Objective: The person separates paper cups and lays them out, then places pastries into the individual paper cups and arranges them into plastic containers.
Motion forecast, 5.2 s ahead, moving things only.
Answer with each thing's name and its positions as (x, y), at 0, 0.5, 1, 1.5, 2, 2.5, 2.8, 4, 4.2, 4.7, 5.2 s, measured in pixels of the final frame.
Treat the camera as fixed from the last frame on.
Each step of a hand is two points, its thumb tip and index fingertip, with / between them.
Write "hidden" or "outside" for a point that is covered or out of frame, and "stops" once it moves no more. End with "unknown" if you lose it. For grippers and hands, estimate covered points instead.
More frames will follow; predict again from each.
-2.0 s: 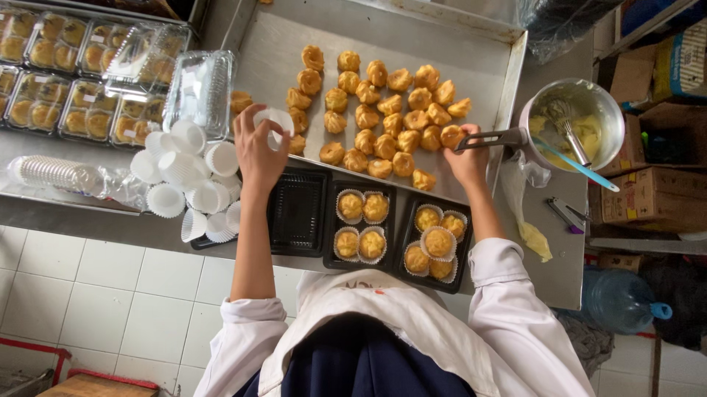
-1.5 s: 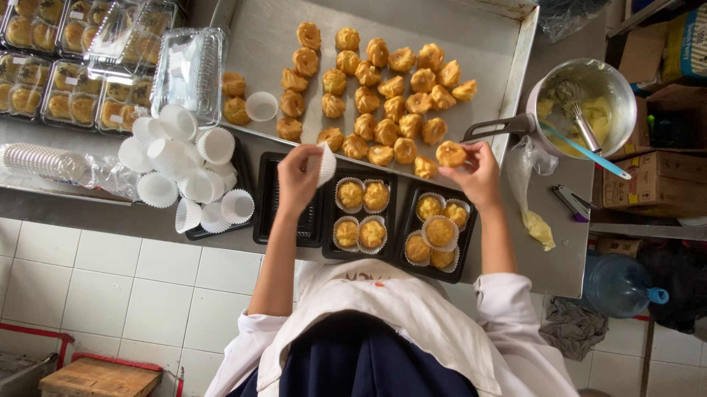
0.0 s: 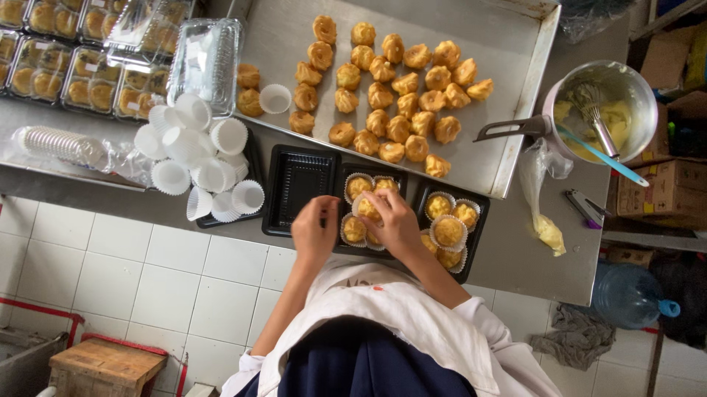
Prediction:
golden choux pastry: (437, 165) (432, 163) (441, 164) (316, 224) (296, 236) (290, 220) (285, 218) stops
golden choux pastry: (446, 129) (446, 129) (446, 129) (446, 129) (446, 129) (446, 129) (446, 129) (339, 196) (338, 196) (323, 202) (324, 206)
white paper cup: (247, 196) (243, 196) (274, 197) (312, 231) (295, 239) (287, 224) (282, 219) stops
white paper cup: hidden hidden hidden hidden hidden (206, 188) (245, 191) (328, 203) (332, 199) (320, 206) (318, 206)
left hand: (333, 201)/(333, 199) (262, 205)/(247, 193) (264, 208)/(267, 202) (309, 224)/(314, 214) (286, 225)/(293, 214) (245, 197)/(225, 185) (259, 196)/(256, 198) (335, 207)/(324, 179) (327, 200)/(331, 183) (304, 200)/(321, 182) (312, 197)/(328, 190)
right hand: (360, 222)/(364, 196) (420, 162)/(447, 154) (429, 167)/(462, 148) (324, 229)/(317, 204) (303, 250)/(292, 222) (296, 224)/(296, 202) (393, 146)/(399, 126) (334, 202)/(341, 184) (335, 209)/(340, 190) (326, 215)/(331, 203) (328, 223)/(324, 214)

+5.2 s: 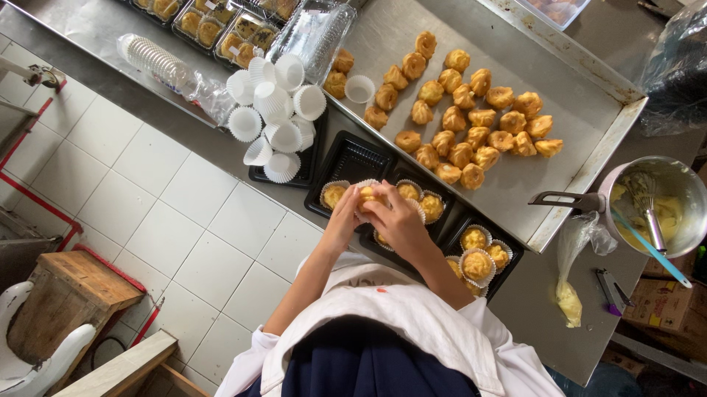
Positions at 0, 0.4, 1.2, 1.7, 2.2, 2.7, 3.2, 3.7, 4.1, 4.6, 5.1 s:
golden choux pastry: (370, 197) (368, 191) (363, 194) (347, 207) stops
golden choux pastry: (549, 147) (549, 147) (549, 147) (549, 147) (552, 144) (578, 111) (406, 149) (377, 162) (353, 159) (347, 168) (347, 168)
golden choux pastry: (524, 144) (524, 144) (524, 144) (524, 144) (524, 144) (524, 144) (524, 144) (524, 144) (524, 144) (524, 144) (508, 131)
white paper cup: (369, 193) (366, 189) (363, 192) (347, 206) stops
white paper cup: hidden hidden hidden hidden (322, 104) (320, 100) (395, 138) (375, 161) (353, 156) (347, 167) (347, 167)
left hand: (356, 189)/(371, 189) (349, 185)/(364, 180) (347, 200)/(352, 184) (312, 123)/(284, 109) (323, 104)/(309, 92) (321, 86)/(315, 83) (380, 135)/(378, 128) (362, 166)/(362, 163) (344, 151)/(343, 152) (328, 91)/(327, 73) (335, 73)/(335, 75)
right hand: (365, 216)/(366, 206) (361, 209)/(366, 202) (354, 205)/(359, 202) (407, 163)/(420, 157) (535, 147)/(565, 128) (564, 113)/(608, 102) (399, 158)/(422, 137) (372, 172)/(381, 152) (350, 170)/(352, 148) (425, 122)/(438, 106) (515, 125)/(551, 137)

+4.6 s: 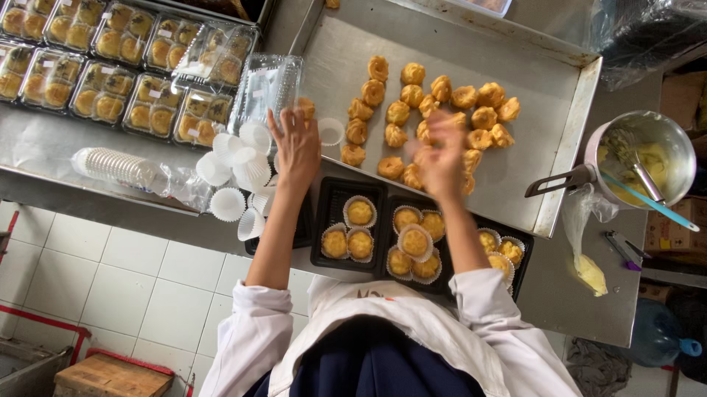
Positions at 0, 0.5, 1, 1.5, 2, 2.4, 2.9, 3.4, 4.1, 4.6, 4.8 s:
golden choux pastry: (500, 137) (498, 121) (393, 152) (373, 160) (359, 177) (331, 186) (335, 198) (328, 204) (336, 194) (337, 205) (338, 210)
white paper cup: (330, 131) (329, 125) (378, 143) (367, 166) (359, 177) (328, 192) (333, 199) (327, 202) (332, 195) (336, 204) (337, 208)
left hand: (315, 138)/(309, 121) (313, 115)/(315, 117) (366, 144)/(365, 129) (357, 159)/(359, 158) (347, 172)/(346, 173) (324, 211)/(321, 204) (331, 216)/(319, 204) (316, 207)/(315, 195) (321, 211)/(321, 202) (324, 210)/(322, 201) (335, 218)/(335, 205)
right hand: (423, 145)/(431, 126) (502, 113)/(541, 116) (386, 157)/(416, 126) (363, 175)/(372, 148) (349, 197)/(357, 160) (328, 196)/(332, 180) (339, 215)/(344, 198) (329, 218)/(333, 195) (331, 203)/(341, 189) (341, 203)/(337, 191) (359, 219)/(356, 193)

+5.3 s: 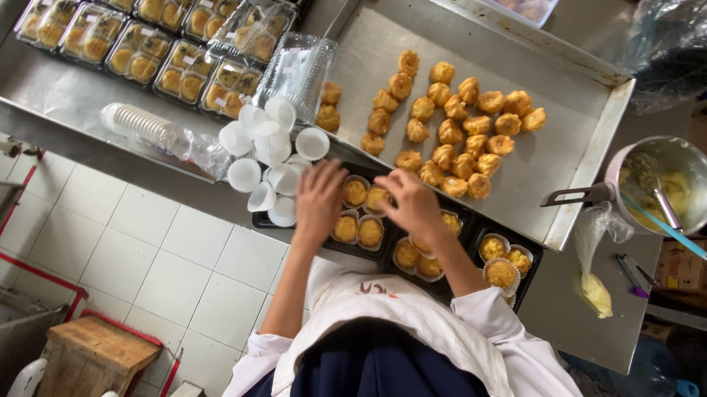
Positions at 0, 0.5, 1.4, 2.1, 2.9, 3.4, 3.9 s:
golden choux pastry: (534, 119) (533, 88) (491, 68) (317, 213) (399, 222) (367, 207) (345, 199)
white paper cup: hidden (311, 137) (329, 140) (331, 201) (394, 212) (367, 200) (347, 195)
left hand: (346, 189)/(344, 171) (316, 153)/(318, 153) (323, 166)/(325, 155) (324, 205)/(307, 172) (372, 217)/(377, 191) (352, 206)/(357, 188) (333, 197)/(343, 190)
right hand: (381, 202)/(380, 180) (545, 81)/(571, 83) (521, 54)/(503, 60) (334, 207)/(339, 180) (390, 220)/(405, 203) (361, 217)/(366, 198) (338, 210)/(343, 189)

